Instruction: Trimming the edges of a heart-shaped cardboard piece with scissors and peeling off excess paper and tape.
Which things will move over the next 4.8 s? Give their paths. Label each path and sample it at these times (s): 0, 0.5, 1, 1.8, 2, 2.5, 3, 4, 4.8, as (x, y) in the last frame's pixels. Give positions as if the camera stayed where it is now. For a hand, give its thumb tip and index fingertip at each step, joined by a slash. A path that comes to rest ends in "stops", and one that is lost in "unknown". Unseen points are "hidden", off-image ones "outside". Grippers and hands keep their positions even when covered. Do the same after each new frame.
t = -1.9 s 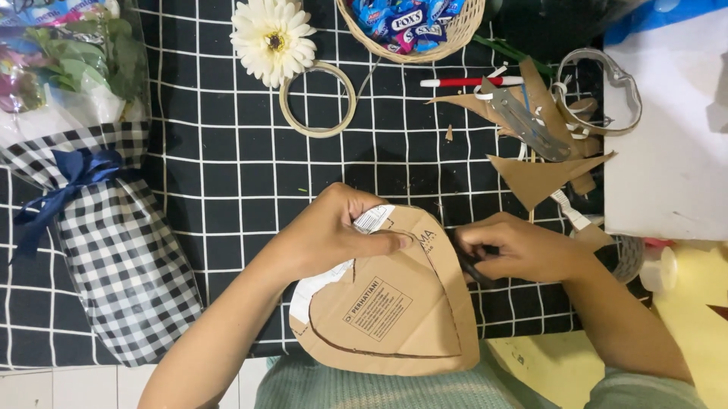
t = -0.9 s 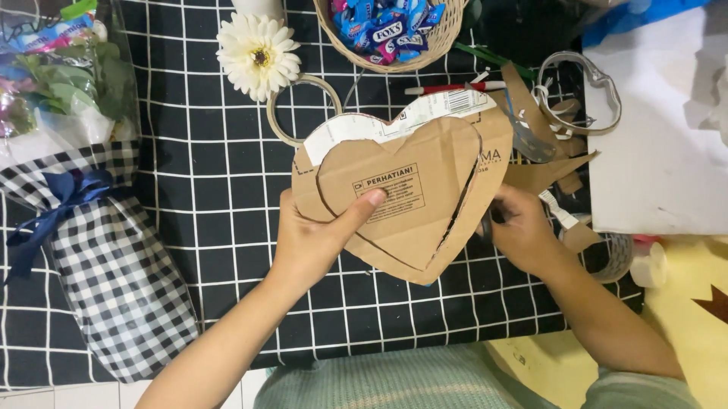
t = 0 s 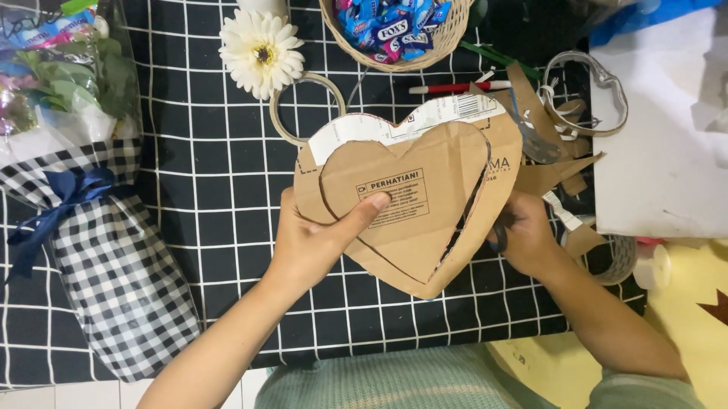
heart-shaped cardboard piece: (409, 193) (403, 191) (352, 149) (409, 197) (406, 198) (428, 160) (438, 157) (423, 162) (413, 155)
black-handled scissors: (498, 229) (496, 223) (519, 155) (509, 182) (513, 185) (535, 172) (554, 171) (535, 183) (564, 161)
left hand: (384, 192)/(377, 187) (376, 190)/(369, 185) (328, 165)/(308, 135) (391, 188)/(383, 188) (387, 177)/(379, 183) (420, 209)/(412, 191) (411, 203)/(409, 179) (392, 197)/(377, 186) (369, 170)/(362, 154)
right hand: (460, 223)/(463, 207) (465, 221)/(468, 205) (504, 193)/(483, 182) (453, 207)/(443, 171) (451, 210)/(442, 171) (472, 185)/(463, 162) (485, 182)/(476, 147) (452, 184)/(468, 151) (511, 150)/(495, 145)

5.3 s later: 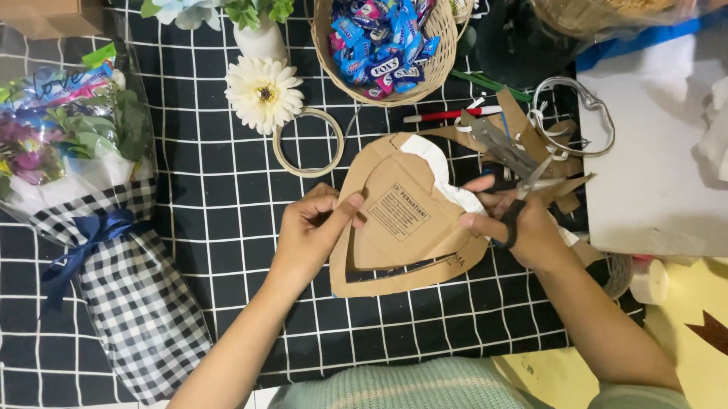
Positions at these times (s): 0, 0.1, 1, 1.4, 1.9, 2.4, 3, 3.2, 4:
heart-shaped cardboard piece: (406, 218) (403, 228) (412, 268) (367, 235) (368, 230) (368, 226) (370, 230) (370, 230) (361, 233)
black-handled scissors: (519, 195) (508, 203) (455, 212) (469, 192) (446, 202) (450, 217) stops
gray utility knife: (500, 145) (500, 145) (500, 145) (500, 145) (500, 145) (493, 150) (499, 145) (498, 145) (450, 196)
triangular cardboard scrap: (555, 191) (555, 191) (555, 191) (555, 191) (555, 191) (506, 214) (503, 248) stops
left hand: (358, 198)/(360, 223) (376, 216)/(364, 239) (399, 249)/(390, 258) (340, 206)/(326, 240) (343, 210)/(327, 246) (347, 205)/(333, 236) (352, 208)/(342, 232) (350, 207)/(338, 234) (339, 212)/(324, 224)
right hand: (459, 219)/(462, 183) (450, 234)/(454, 195) (421, 231)/(441, 193) (469, 227)/(500, 216) (465, 240)/(465, 204) (482, 164)/(486, 144) (500, 131)/(490, 162) (498, 137)/(495, 176) (454, 213)/(434, 187)

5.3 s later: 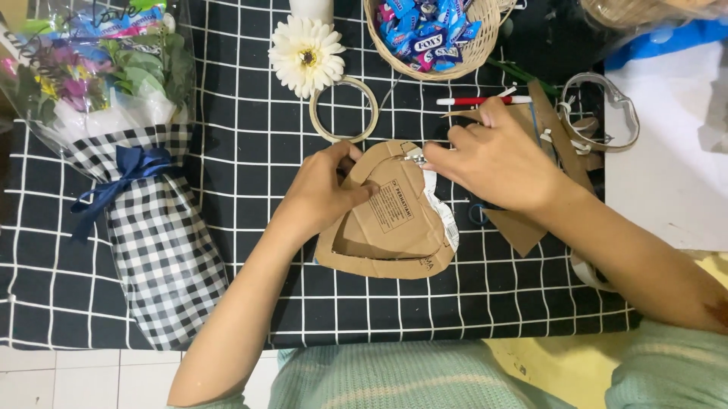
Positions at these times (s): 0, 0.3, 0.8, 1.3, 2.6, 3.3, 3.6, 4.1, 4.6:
gray utility knife: (425, 160) (417, 159) (416, 163) (408, 164) (421, 164) (425, 171) (416, 174) (427, 177) (462, 173)
left hand: (371, 194)/(365, 172) (369, 195)/(363, 172) (373, 176)/(362, 170) (372, 179)/(356, 167) (381, 180)/(371, 172) (380, 179)/(371, 170) (378, 176)/(368, 166) (380, 172)/(373, 165) (383, 173)/(381, 163)
right hand: (427, 160)/(433, 154) (435, 148)/(432, 151) (444, 159)/(428, 158) (442, 155)/(417, 155) (455, 160)/(429, 157) (438, 176)/(439, 170) (453, 181)/(434, 173) (459, 185)/(446, 181) (462, 182)/(463, 183)

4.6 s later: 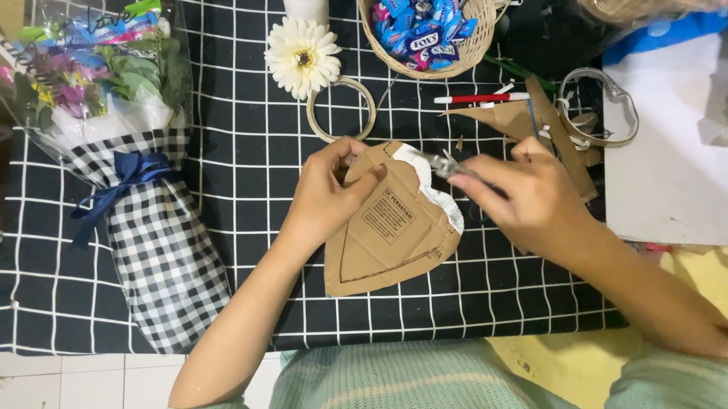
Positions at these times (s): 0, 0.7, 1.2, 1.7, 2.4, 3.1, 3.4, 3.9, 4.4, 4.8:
heart-shaped cardboard piece: (389, 222) (445, 152) (441, 143) (440, 128) (435, 122) (412, 132) stops
gray utility knife: (457, 172) (495, 234) (445, 230) (462, 206) (463, 206) (438, 224) (436, 225) stops
left hand: (379, 173)/(377, 163) (400, 209)/(407, 220) (391, 183)/(403, 160) (383, 170)/(398, 165) (395, 185)/(389, 186) (398, 187)/(387, 183) (401, 186)/(388, 186) (403, 188)/(387, 193) (403, 194)/(382, 190) (398, 187)/(385, 191)
right hand: (458, 181)/(459, 182) (471, 208)/(472, 218) (430, 227)/(438, 214) (473, 228)/(442, 182) (464, 217)/(449, 218) (441, 238)/(450, 235) (438, 241)/(448, 237) (431, 242)/(442, 240) (428, 243)/(454, 250) (432, 244)/(443, 238)

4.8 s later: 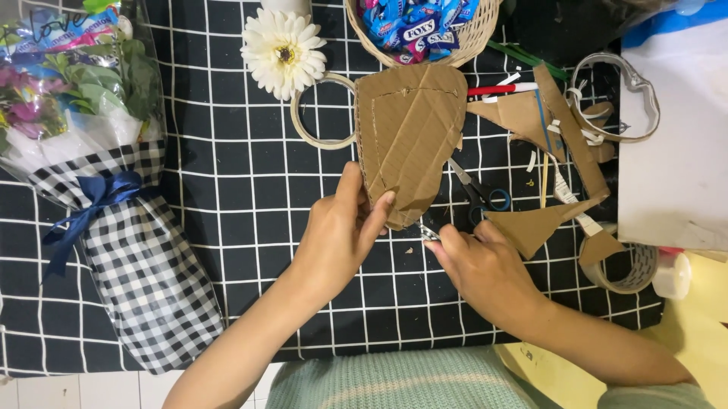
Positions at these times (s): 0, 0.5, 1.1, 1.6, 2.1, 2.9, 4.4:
heart-shaped cardboard piece: (408, 139) (407, 137) (406, 141) (408, 147) (421, 124) (467, 229) (446, 249)
gray utility knife: (430, 233) (434, 232) (429, 233) (429, 234) (575, 180) hidden (534, 172)
left hand: (391, 197)/(378, 201) (387, 195)/(373, 193) (386, 197)/(370, 178) (381, 204)/(363, 168) (363, 190)/(368, 151) (421, 224)/(410, 236) (450, 232)/(434, 215)
right hand: (430, 250)/(442, 244) (444, 244)/(453, 237) (450, 241)/(452, 238) (458, 239)/(456, 238) (578, 158)/(551, 192) (528, 172)/(516, 162) (455, 235)/(463, 229)

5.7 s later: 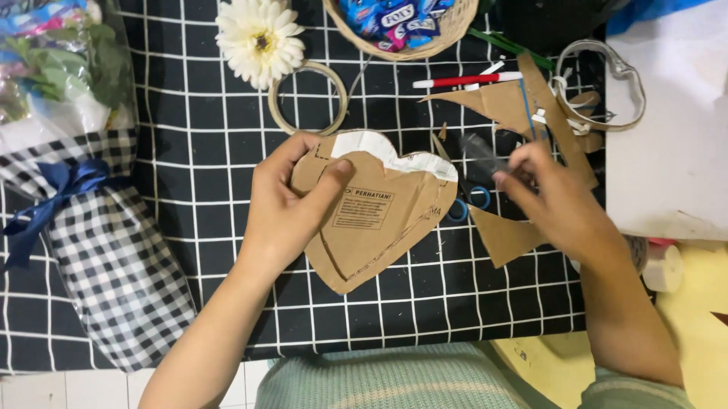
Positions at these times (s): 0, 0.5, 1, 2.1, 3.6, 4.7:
heart-shaped cardboard piece: (370, 204) (352, 206) (370, 219) (368, 225) (392, 234) (385, 233)
gray utility knife: (495, 165) (494, 164) (466, 199) (440, 197) (431, 197) (402, 206)
left hand: (345, 157)/(343, 167) (335, 157)/(334, 174) (350, 173)/(357, 166) (419, 239)/(394, 226) (356, 194)/(338, 163) (363, 191)/(357, 174)
right hand: (498, 177)/(509, 180) (521, 192)/(488, 144) (485, 212)/(465, 183) (450, 214)/(448, 224) (441, 208)/(438, 203) (421, 205)/(425, 191)

